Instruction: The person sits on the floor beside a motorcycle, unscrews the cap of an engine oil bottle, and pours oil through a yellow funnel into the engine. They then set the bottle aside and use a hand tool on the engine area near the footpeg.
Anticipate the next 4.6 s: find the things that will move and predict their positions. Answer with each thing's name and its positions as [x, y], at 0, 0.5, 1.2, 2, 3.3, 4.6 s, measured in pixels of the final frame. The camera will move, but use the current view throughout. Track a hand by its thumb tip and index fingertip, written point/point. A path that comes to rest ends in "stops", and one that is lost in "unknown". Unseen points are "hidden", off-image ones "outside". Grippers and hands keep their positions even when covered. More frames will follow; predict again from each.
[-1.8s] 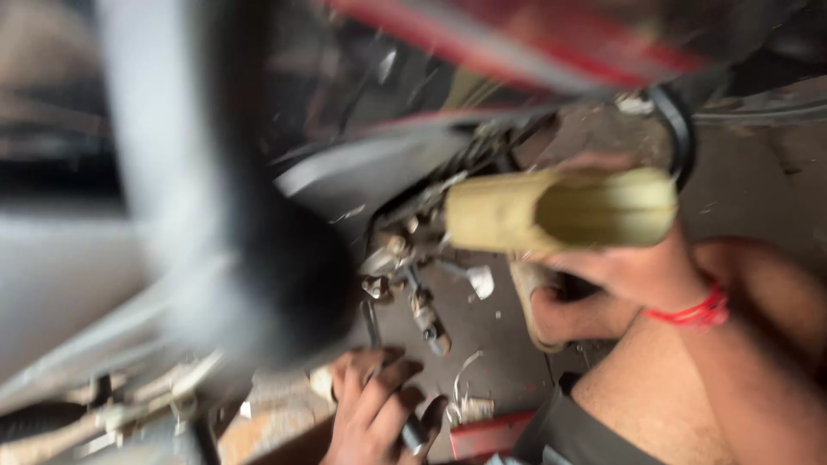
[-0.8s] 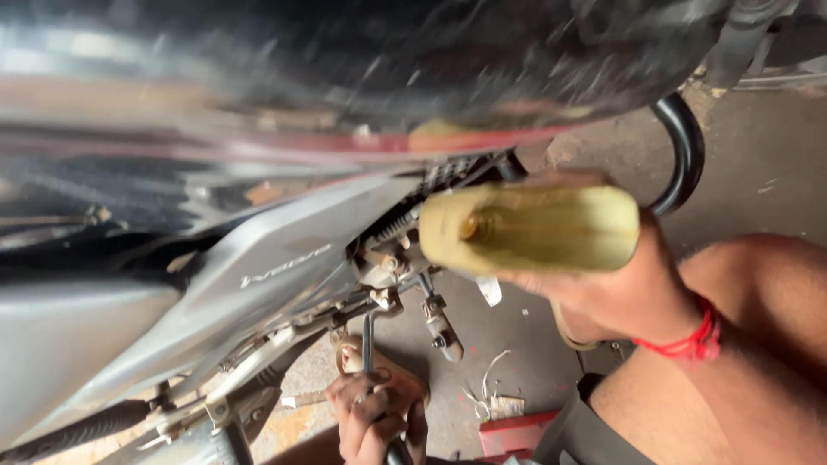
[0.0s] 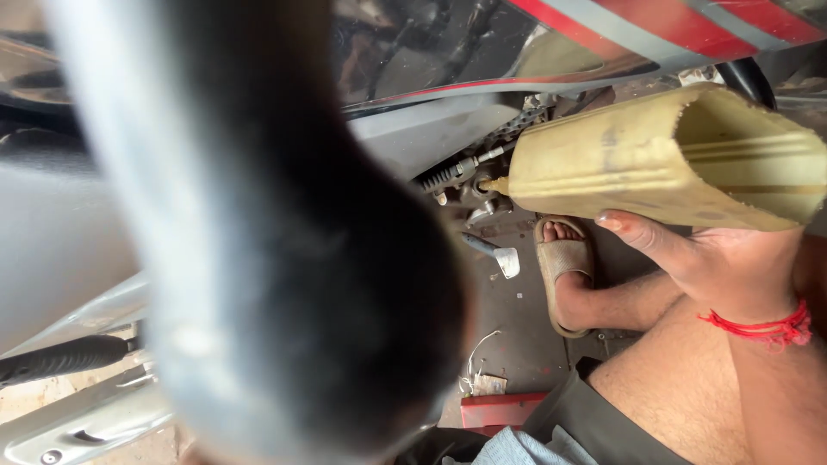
yellow cut-bottle funnel: [665, 161] [663, 159] [655, 154] [649, 153] [651, 154] [673, 155]
left hand: [444, 358]/[431, 369] [435, 354]/[421, 376] [432, 351]/[419, 373] [430, 349]/[416, 369] [432, 349]/[417, 370] [393, 354]/[421, 318]
right hand: [612, 215]/[670, 128] [622, 211]/[672, 130] [628, 210]/[654, 159] [625, 208]/[650, 167] [624, 212]/[653, 155] [631, 212]/[694, 131]

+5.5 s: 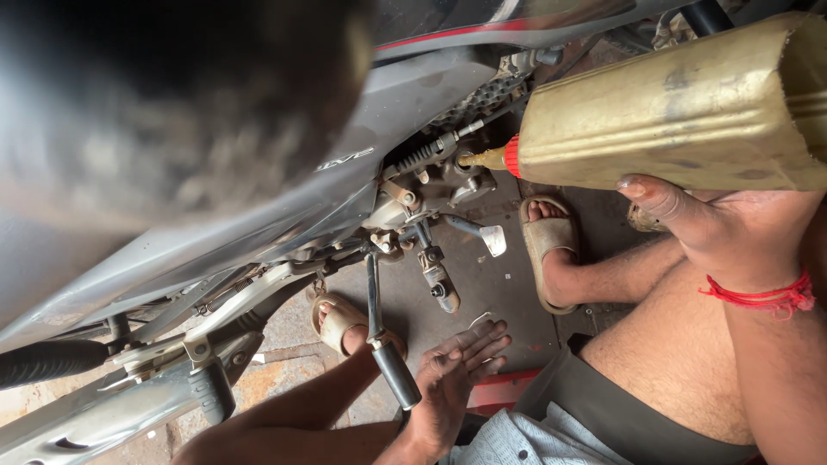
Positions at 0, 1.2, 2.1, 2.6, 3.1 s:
right hand: [628, 183]/[701, 85] [638, 175]/[679, 126] [622, 169]/[689, 80] [625, 177]/[694, 83] [624, 177]/[695, 82]

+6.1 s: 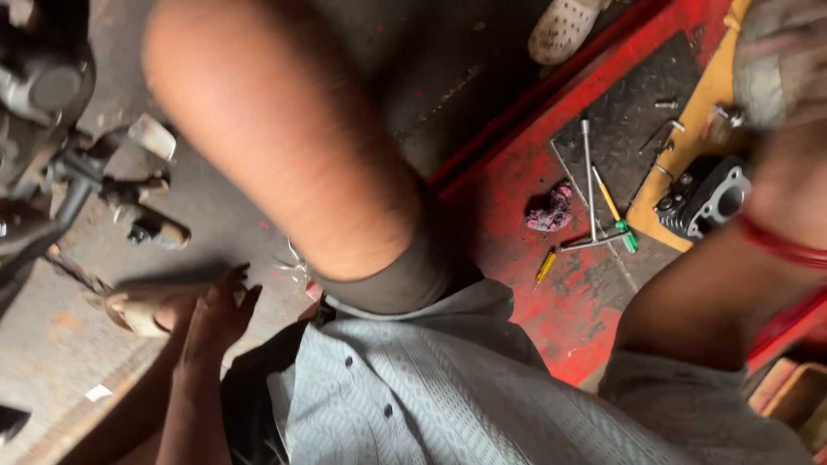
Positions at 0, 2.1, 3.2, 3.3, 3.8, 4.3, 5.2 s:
pink cloth rag: [549, 208] [102, 317] [102, 336] [106, 321] [167, 415] [208, 362] [204, 377]
black oil filler cap: hidden hidden hidden hidden hidden [73, 450] outside
left hand: [257, 287]/[245, 264] outside outside outside outside/[47, 459] [88, 458]/[67, 446] [100, 438]/[78, 437]
right hand: [700, 57]/[737, 25] outside [104, 350]/[63, 349] [100, 335]/[66, 334] [91, 430]/[56, 403] [185, 407]/[127, 364] outside

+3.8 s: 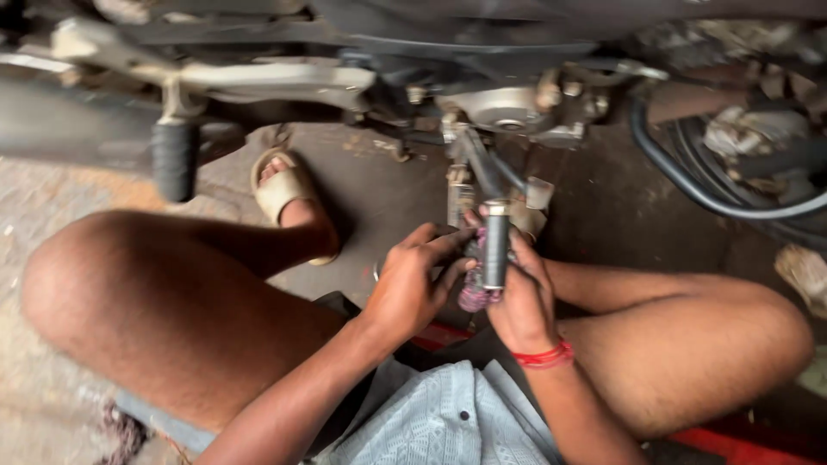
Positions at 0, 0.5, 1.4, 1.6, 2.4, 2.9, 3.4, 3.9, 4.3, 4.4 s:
black oil filler cap: hidden [444, 231] [626, 98] [619, 99] [618, 90] [611, 91] [614, 98] [618, 99] [623, 90] [615, 92]
left hand: [474, 267]/[478, 232] [449, 247]/[439, 222] [459, 247]/[462, 233] [453, 252]/[460, 238] [448, 271]/[463, 242] [461, 261]/[462, 243] [464, 276]/[466, 254] [472, 274]/[473, 249] [462, 285]/[461, 269] [463, 294]/[466, 269]
right hand: [492, 249]/[483, 209] [474, 290]/[489, 232] [624, 113]/[639, 85] [616, 119]/[631, 92] [628, 93]/[636, 76] [621, 104]/[629, 81] [617, 95]/[629, 92] [621, 88]/[631, 117] [628, 81]/[640, 89] [620, 90]/[633, 78]

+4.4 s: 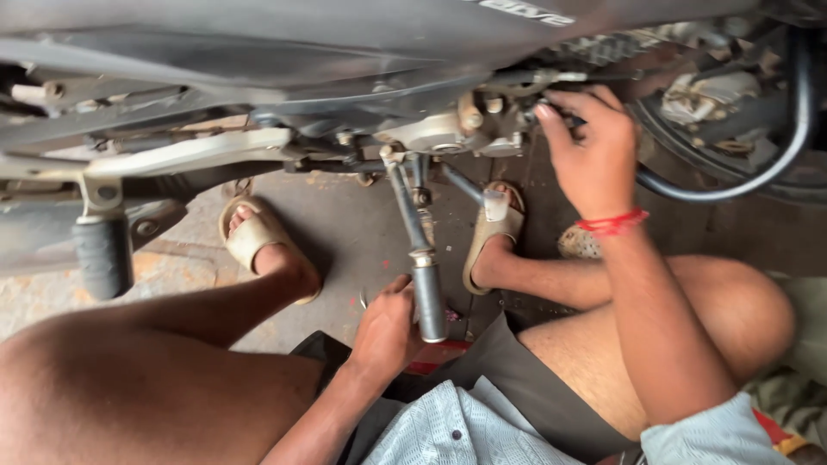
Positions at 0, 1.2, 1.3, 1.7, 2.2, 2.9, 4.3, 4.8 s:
right hand: [541, 109]/[552, 95] [553, 122]/[559, 107] [556, 121]/[560, 110] [543, 109]/[560, 131] [546, 121]/[542, 108] [549, 113]/[553, 104] [540, 103]/[558, 119] [548, 119]/[540, 108]

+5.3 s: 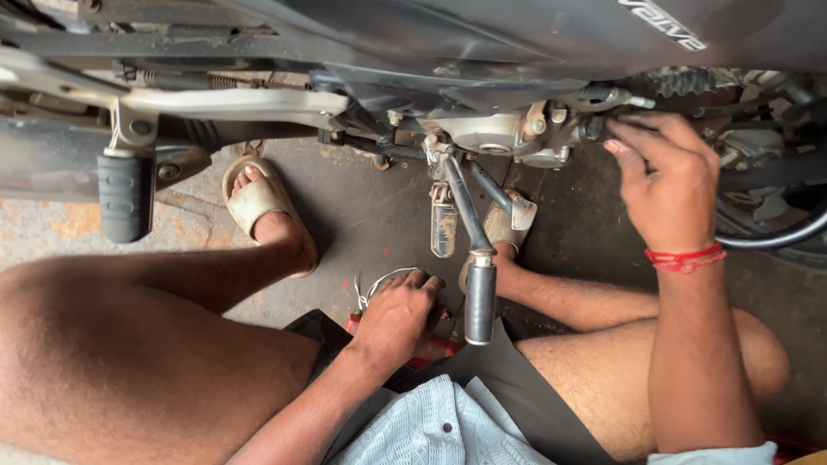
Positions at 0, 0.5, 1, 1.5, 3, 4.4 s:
left hand: [440, 317]/[438, 287] [436, 328]/[445, 289] [435, 330]/[444, 293] [433, 332]/[438, 299] [439, 313]/[443, 297] [605, 422]/[671, 403]
right hand: [620, 141]/[622, 126] [599, 127]/[611, 133] [619, 135]/[613, 127] [605, 145]/[607, 119] [598, 117]/[616, 122] outside

